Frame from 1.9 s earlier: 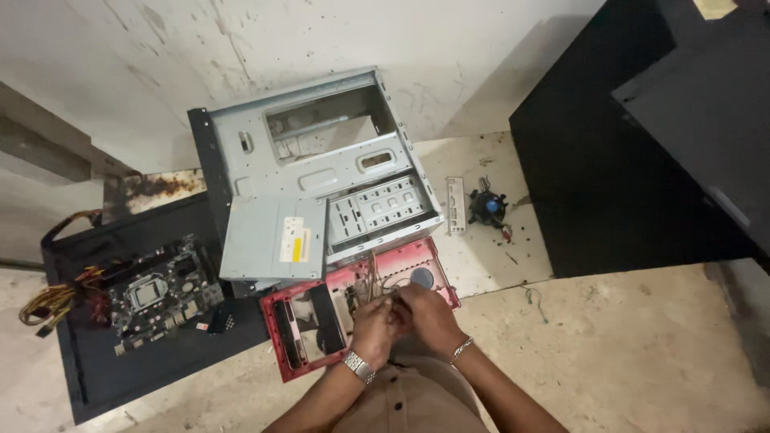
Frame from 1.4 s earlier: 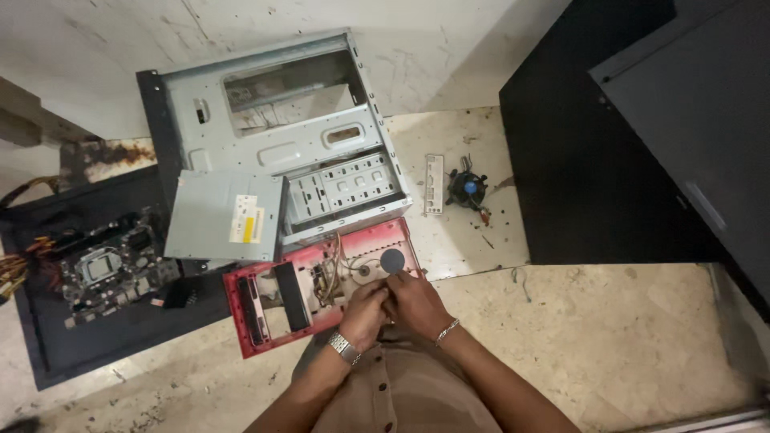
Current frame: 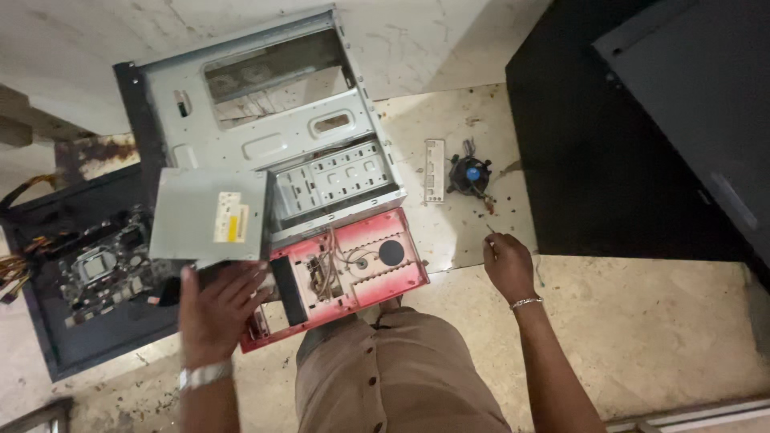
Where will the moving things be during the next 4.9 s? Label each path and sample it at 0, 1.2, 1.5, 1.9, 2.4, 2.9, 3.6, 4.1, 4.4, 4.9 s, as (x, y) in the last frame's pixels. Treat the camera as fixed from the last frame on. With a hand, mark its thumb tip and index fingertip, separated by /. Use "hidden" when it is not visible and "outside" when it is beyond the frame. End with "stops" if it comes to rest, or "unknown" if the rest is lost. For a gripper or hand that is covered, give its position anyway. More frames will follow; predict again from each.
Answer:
gray optical drive with yellow label: (211, 215) (245, 230) (200, 229) (214, 211) (198, 216) (207, 209) (208, 210) (207, 209) (210, 209) (217, 207)
screwdriver with yellow-green handle: (493, 244) (340, 294) (268, 205) (276, 189) (272, 249) (207, 267) (204, 266) (193, 267) (198, 266) (208, 252)
left hand: (185, 269)/(248, 267) (225, 283)/(234, 275) (218, 283)/(222, 268) (242, 251)/(253, 250) (253, 276)/(231, 248) (254, 266)/(249, 251) (252, 266)/(252, 249) (250, 266)/(250, 249) (252, 263)/(254, 244) (253, 261)/(260, 241)
right hand: (486, 243)/(486, 243) (296, 243)/(312, 260) (240, 209)/(274, 225) (260, 196)/(263, 164) (263, 228)/(279, 221) (200, 250)/(213, 243) (197, 247)/(209, 239) (179, 240)/(202, 236) (191, 244)/(199, 245) (172, 218)/(235, 219)

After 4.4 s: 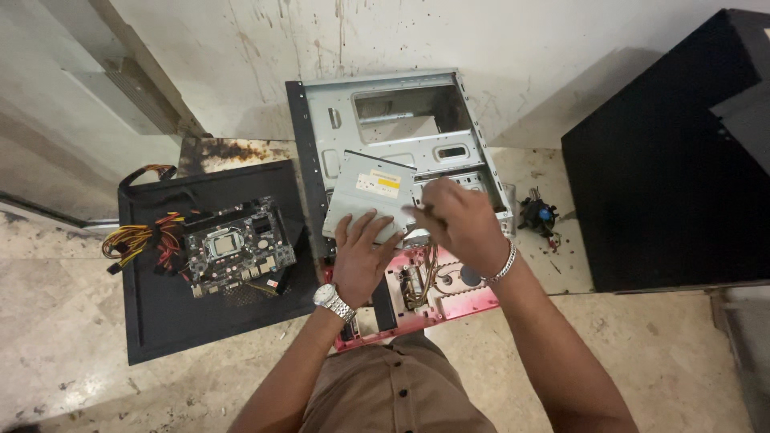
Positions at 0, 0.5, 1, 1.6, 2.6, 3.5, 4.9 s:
screwdriver with yellow-green handle: (415, 225) (419, 217) (412, 212) (415, 199) (418, 188) (426, 188) (452, 183)
left hand: (401, 247)/(403, 232) (392, 250)/(408, 231) (395, 245)/(406, 223) (395, 245)/(401, 227) (420, 201)/(408, 199) (424, 199)/(427, 191) (394, 238)/(393, 237)
right hand: (413, 206)/(423, 207) (409, 182)/(442, 194) (404, 188)/(424, 190) (414, 195)/(404, 188) (423, 199)/(425, 170) (432, 192)/(419, 171) (449, 197)/(437, 156)

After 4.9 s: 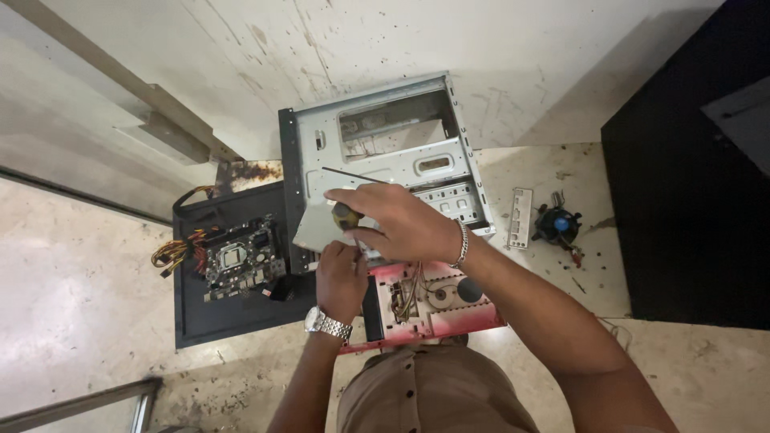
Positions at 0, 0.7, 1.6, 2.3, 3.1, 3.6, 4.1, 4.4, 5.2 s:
screwdriver with yellow-green handle: (348, 220) (471, 235) (540, 293) (498, 320) hidden hidden (486, 268) (373, 255) (319, 245)
left hand: (361, 258)/(358, 257) (362, 257)/(356, 258) (358, 266)/(355, 263) (356, 261)/(355, 256) (422, 301)/(423, 296) (335, 245)/(346, 259) (338, 261)/(301, 215) (350, 266)/(311, 239) (325, 275)/(313, 261)
right hand: (347, 233)/(326, 196) (465, 253)/(460, 213) (530, 301)/(522, 267) (492, 330)/(485, 301) (540, 281)/(538, 277) (543, 264)/(545, 263) (468, 263)/(469, 247) (341, 269)/(365, 226) (305, 252)/(318, 217)

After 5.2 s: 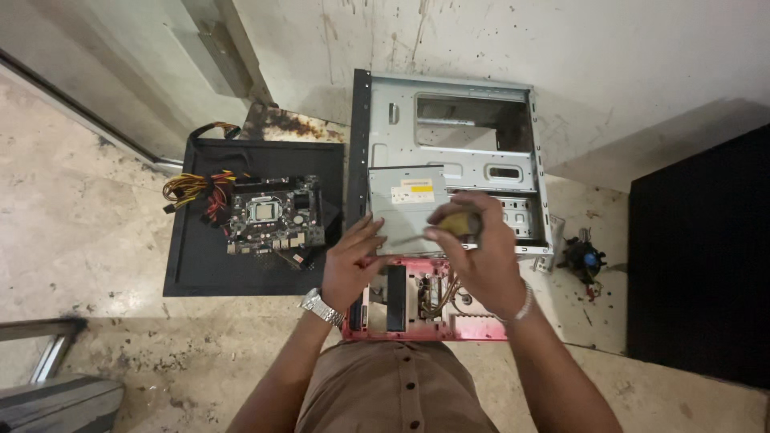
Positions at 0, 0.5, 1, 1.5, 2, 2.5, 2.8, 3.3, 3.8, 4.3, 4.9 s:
screwdriver with yellow-green handle: (448, 227) (408, 223) (399, 224) (376, 216) (385, 209) (377, 204) (380, 203) (381, 202) (378, 207) (377, 209) (382, 200)
left hand: (394, 256)/(386, 238) (394, 260)/(381, 240) (391, 258)/(380, 239) (390, 258)/(379, 240) (383, 224)/(389, 204) (389, 213)/(388, 199) (389, 208)/(380, 199) (394, 208)/(389, 191) (387, 209)/(393, 199) (387, 210)/(393, 206) (390, 210)/(383, 196)
right hand: (429, 231)/(454, 198) (392, 223)/(405, 202) (383, 227)/(396, 203) (363, 217)/(373, 207) (374, 217)/(353, 178) (381, 216)/(362, 182) (369, 212)/(373, 182) (373, 210)/(375, 188) (374, 210)/(365, 188) (380, 206)/(366, 194) (367, 213)/(368, 180)

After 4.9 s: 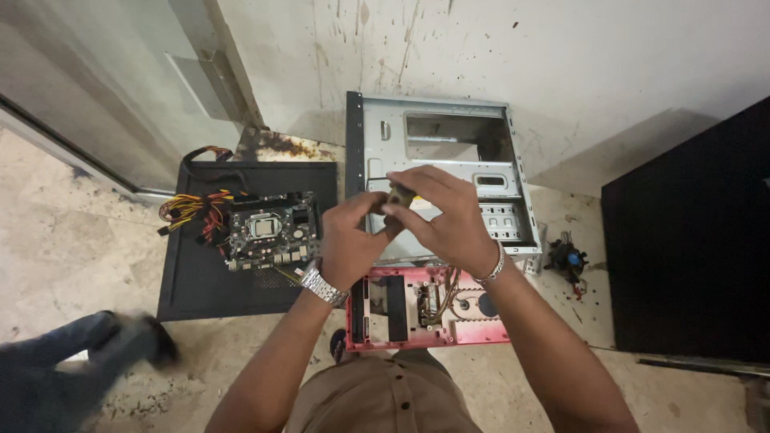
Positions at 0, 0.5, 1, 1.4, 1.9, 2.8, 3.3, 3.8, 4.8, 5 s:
screwdriver with yellow-green handle: (396, 198) (400, 214) (446, 219) (465, 256) (457, 274) (435, 283) (571, 287) (579, 289) (556, 295) (549, 291)
left hand: (402, 209)/(395, 196) (375, 256)/(382, 246) (379, 266)/(378, 251) (372, 262)/(372, 256) (378, 259)/(378, 252) (427, 261)/(416, 288) (400, 278)/(398, 301) (373, 268)/(381, 283) (360, 245)/(368, 283) (372, 255)/(377, 287)
right hand: (385, 209)/(386, 177) (396, 212)/(388, 183) (446, 214)/(448, 185) (472, 248)/(479, 227) (460, 271)/(467, 250) (432, 284)/(435, 268) (555, 269)/(557, 268) (569, 296)/(569, 292) (586, 307)/(583, 312) (574, 300)/(571, 302)

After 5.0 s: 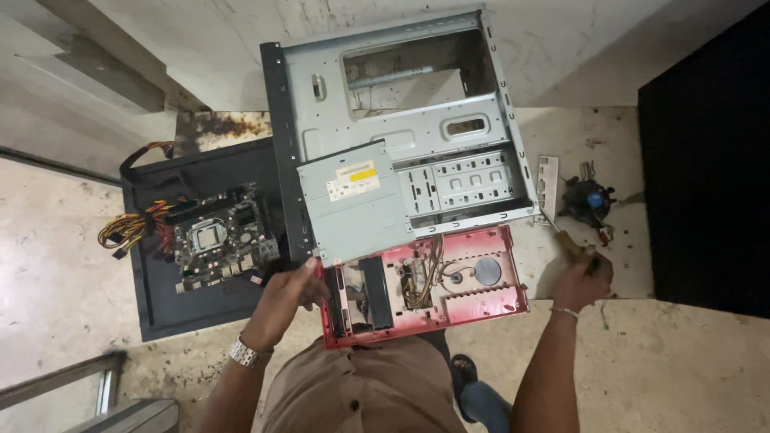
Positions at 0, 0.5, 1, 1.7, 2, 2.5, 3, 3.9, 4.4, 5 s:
gray optical drive with yellow label: (354, 202) (354, 205) (356, 212) (361, 218) (361, 217) (357, 237) (355, 256) (353, 235) (352, 234) (353, 221)
left hand: (314, 259)/(331, 291) (309, 256)/(350, 280) (346, 260)/(364, 262) (314, 271)/(295, 195) (356, 299)/(307, 192) (357, 311)/(287, 222) (347, 343)/(279, 232) (331, 307)/(302, 208) (326, 303)/(300, 205) (335, 287)/(282, 250)
right hand: (595, 251)/(592, 251) (601, 244)/(604, 234) (380, 258)/(402, 213) (382, 287)/(404, 239) (382, 277)/(400, 236) (378, 305)/(396, 244) (402, 296)/(413, 265) (402, 280)/(406, 268) (398, 279)/(409, 274) (395, 275)/(401, 259)

